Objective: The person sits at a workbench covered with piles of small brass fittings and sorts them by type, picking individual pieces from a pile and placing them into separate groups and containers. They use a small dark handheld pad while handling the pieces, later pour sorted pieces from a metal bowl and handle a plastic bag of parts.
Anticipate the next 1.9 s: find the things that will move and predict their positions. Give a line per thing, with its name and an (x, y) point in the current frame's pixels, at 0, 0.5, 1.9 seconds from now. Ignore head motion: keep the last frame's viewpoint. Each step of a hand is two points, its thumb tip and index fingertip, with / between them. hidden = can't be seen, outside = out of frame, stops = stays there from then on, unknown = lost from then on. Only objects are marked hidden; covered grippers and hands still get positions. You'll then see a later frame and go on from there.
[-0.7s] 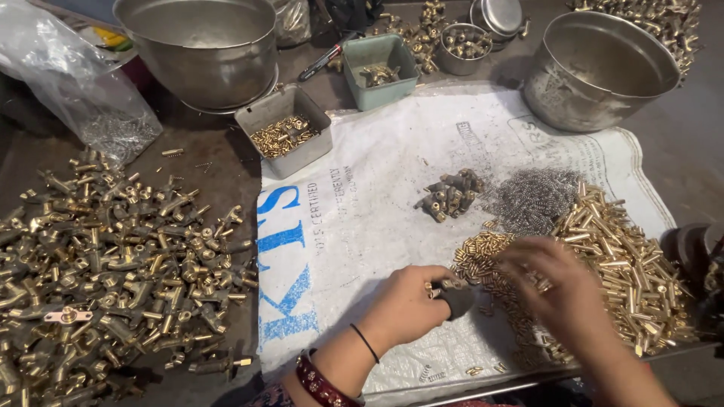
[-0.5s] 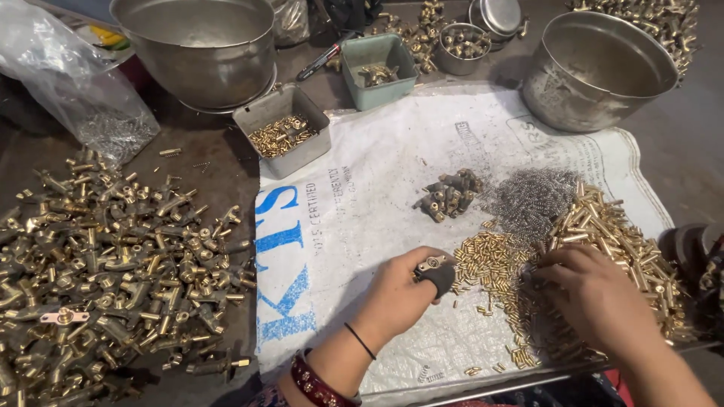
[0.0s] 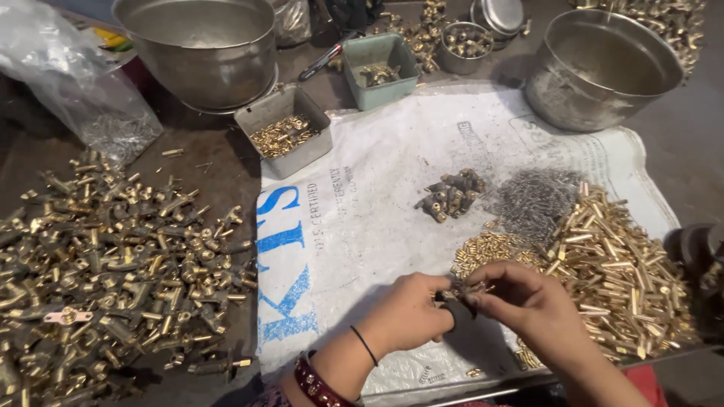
brass valve fitting with flange: (445, 297) (441, 296) (413, 306)
small dark brass fitting: (472, 293) (466, 287) (436, 284)
left hand: (452, 317)/(459, 304) (451, 315)/(461, 301) (425, 256)/(440, 281)
right hand: (478, 301)/(470, 283) (487, 289)/(471, 271) (453, 293)/(461, 279)

